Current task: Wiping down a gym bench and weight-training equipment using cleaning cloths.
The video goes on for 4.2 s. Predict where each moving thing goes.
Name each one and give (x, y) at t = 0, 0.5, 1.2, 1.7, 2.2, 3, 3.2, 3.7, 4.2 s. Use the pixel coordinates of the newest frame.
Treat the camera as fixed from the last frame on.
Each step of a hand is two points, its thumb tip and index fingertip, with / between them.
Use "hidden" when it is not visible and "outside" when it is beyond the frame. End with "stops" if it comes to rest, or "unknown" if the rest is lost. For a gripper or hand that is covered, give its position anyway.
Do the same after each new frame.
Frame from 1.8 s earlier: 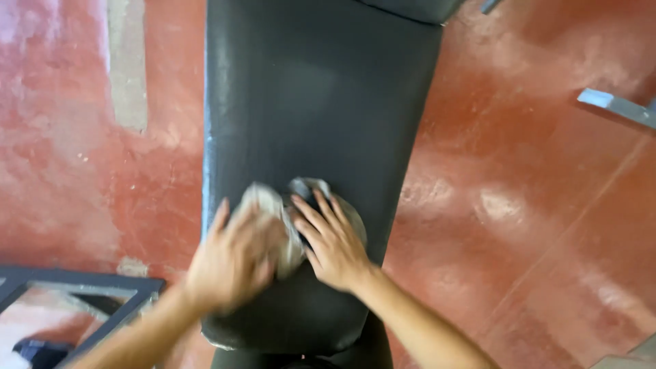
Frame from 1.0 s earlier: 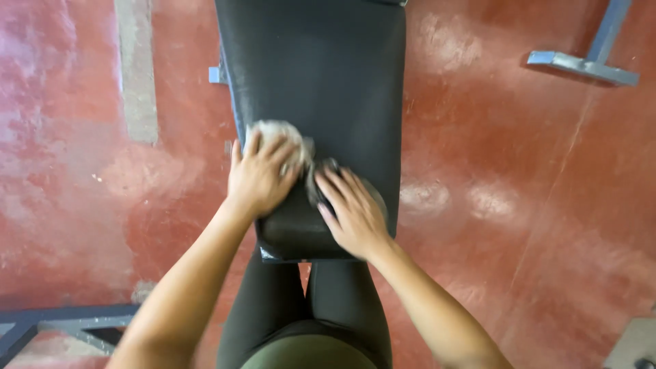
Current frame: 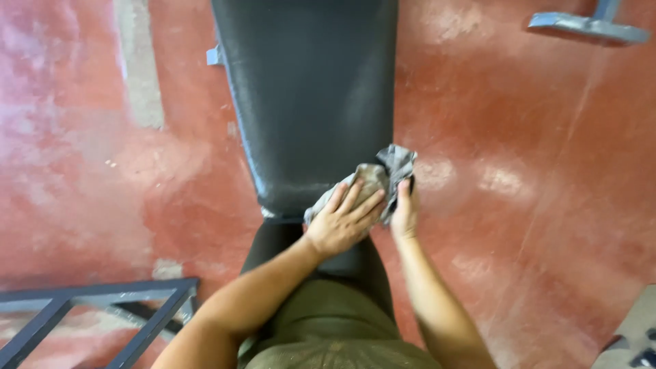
light beige cleaning cloth: (348, 195) (336, 206) (275, 206) (285, 171) (290, 76) outside outside (289, 83) (280, 185)
dark gray cleaning cloth: (397, 174) (381, 182) (348, 196) (353, 163) (346, 76) outside outside (345, 91) (348, 182)
left hand: (368, 224)/(382, 206) (335, 232)/(363, 224) (304, 234)/(313, 210) (324, 179)/(320, 157) (325, 76)/(321, 65) outside outside (315, 91)/(310, 74) (312, 208)/(297, 175)
right hand: (394, 176)/(394, 165) (385, 184)/(379, 165) (333, 211)/(342, 185) (326, 157)/(331, 142) (326, 73)/(330, 59) outside outside (322, 102)/(324, 80) (324, 196)/(329, 166)

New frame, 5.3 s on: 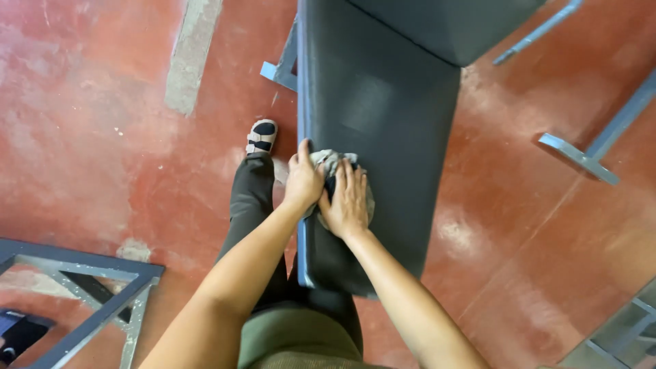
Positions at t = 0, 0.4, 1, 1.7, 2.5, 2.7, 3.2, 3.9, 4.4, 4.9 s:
light beige cleaning cloth: (319, 168) (319, 89) (308, 16) (312, 86) (348, 307) (356, 344) (368, 326) (400, 262) (432, 172) (439, 114)
dark gray cleaning cloth: (346, 187) (341, 105) (333, 68) (342, 108) (377, 310) (421, 322) (405, 283) (417, 219) (438, 152) (438, 105)
left hand: (322, 167)/(304, 142) (327, 91)/(300, 69) (323, 10)/outside (311, 99)/(310, 64) (333, 318)/(358, 299) (354, 364)/(386, 344) (372, 325)/(391, 308) (424, 273)/(423, 237) (449, 188)/(445, 151) (451, 129)/(455, 99)
right hand: (322, 194)/(339, 164) (321, 111)/(336, 82) (315, 76)/(330, 55) (323, 105)/(332, 83) (373, 312)/(377, 293) (425, 324)/(436, 303) (404, 282)/(415, 276) (412, 217)/(421, 221) (431, 146)/(445, 154) (430, 101)/(441, 111)

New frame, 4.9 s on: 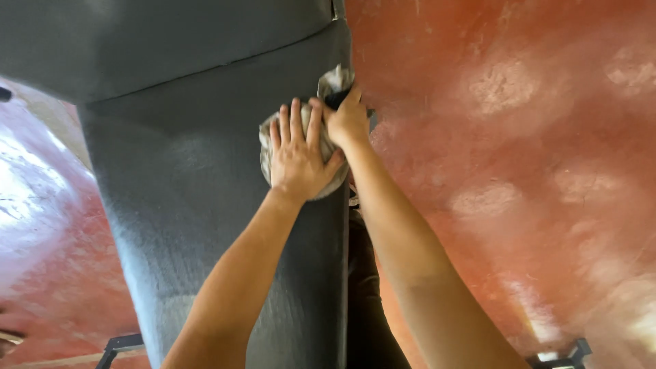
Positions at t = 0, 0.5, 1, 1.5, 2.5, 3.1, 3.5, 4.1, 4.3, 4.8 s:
light beige cleaning cloth: (301, 152) (251, 81) (277, 74) (327, 96) outside outside outside outside outside outside
dark gray cleaning cloth: (337, 90) (343, 69) (350, 61) (359, 156) outside outside outside outside outside outside
left hand: (342, 155)/(318, 102) (250, 106)/(256, 77) (308, 71)/(304, 49) (350, 123)/(360, 110) outside outside outside outside outside outside
right hand: (314, 101)/(355, 86) (331, 61)/(360, 61) (367, 60)/(368, 62) (360, 156)/(357, 149) outside outside outside outside outside outside

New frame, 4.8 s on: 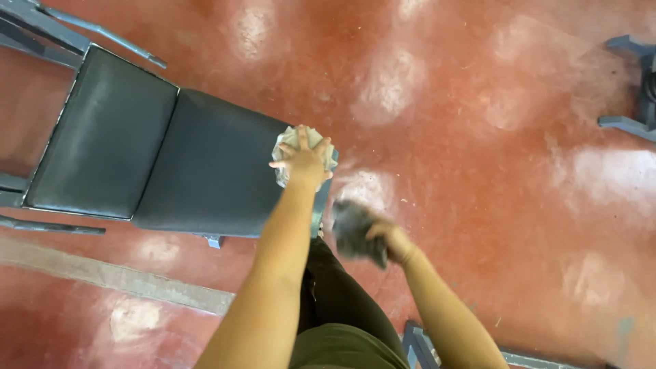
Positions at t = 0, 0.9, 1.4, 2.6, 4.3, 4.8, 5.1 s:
light beige cleaning cloth: (302, 156) (267, 145) (276, 197) (240, 202) (230, 151) (165, 178) (223, 149)
dark gray cleaning cloth: (359, 233) (301, 205) (345, 118) (264, 93) (212, 119) (246, 109) (242, 106)
left hand: (327, 173)/(330, 139) (273, 142)/(274, 133) (292, 207)/(290, 184) (234, 226)/(248, 207) (245, 158)/(242, 141) (182, 174)/(172, 171) (237, 156)/(230, 139)
right hand: (367, 237)/(357, 221) (322, 220)/(300, 221) (355, 127)/(342, 89) (272, 111)/(258, 82) (212, 123)/(204, 120) (237, 125)/(230, 106) (233, 122)/(230, 104)

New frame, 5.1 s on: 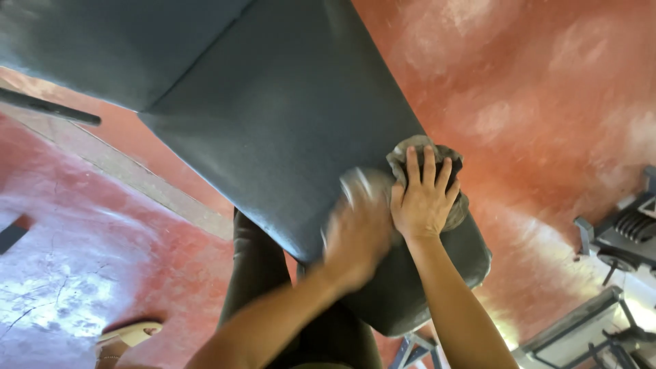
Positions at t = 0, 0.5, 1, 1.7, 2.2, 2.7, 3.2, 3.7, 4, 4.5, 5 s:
light beige cleaning cloth: (361, 203) (267, 100) (224, 121) (191, 123) (279, 9) (282, 16) (303, 40) (178, 118) (366, 31) (203, 135) (284, 209)
dark gray cleaning cloth: (427, 179) (406, 164) (379, 120) (375, 112) (372, 108) (370, 105) (370, 110) (369, 106) (388, 108) (372, 111) (365, 116)
left hand: (376, 231)/(382, 205) (294, 111)/(276, 98) (254, 124)/(235, 107) (218, 117)/(191, 116) (288, 24)/outside (295, 33)/(292, 19) (309, 44)/(297, 34) (202, 112)/(183, 106) (373, 46)/(364, 32) (232, 132)/(214, 122) (313, 227)/(296, 200)
right hand: (399, 184)/(409, 152) (381, 183)/(380, 144) (349, 123)/(351, 87) (340, 121)/(345, 98) (338, 120)/(345, 94) (336, 114)/(343, 95) (339, 118)/(343, 100) (337, 113)/(341, 96) (344, 112)/(348, 96) (341, 120)/(346, 102) (336, 118)/(341, 106)

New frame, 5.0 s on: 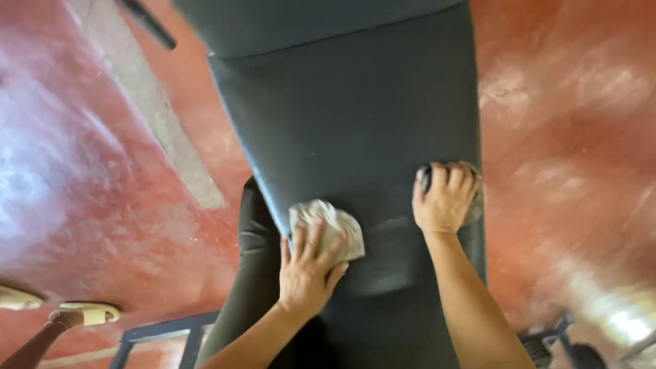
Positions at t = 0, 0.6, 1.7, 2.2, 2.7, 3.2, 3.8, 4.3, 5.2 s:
light beige cleaning cloth: (326, 233) (235, 86) (251, 148) (231, 104) (286, 241) outside outside (341, 257) (318, 113)
dark gray cleaning cloth: (451, 192) (334, 181) (332, 173) (330, 174) (342, 235) outside outside (408, 253) (380, 113)
left hand: (345, 265)/(344, 232) (247, 83)/(229, 64) (262, 155)/(253, 132) (243, 103)/(232, 83) (302, 247)/(289, 228) outside outside (372, 265)/(368, 239) (347, 122)/(339, 105)
right hand: (421, 176)/(433, 169) (303, 189)/(312, 153) (301, 186)/(306, 153) (300, 185)/(304, 155) (307, 245)/(301, 226) outside outside (379, 256)/(380, 228) (354, 120)/(356, 97)

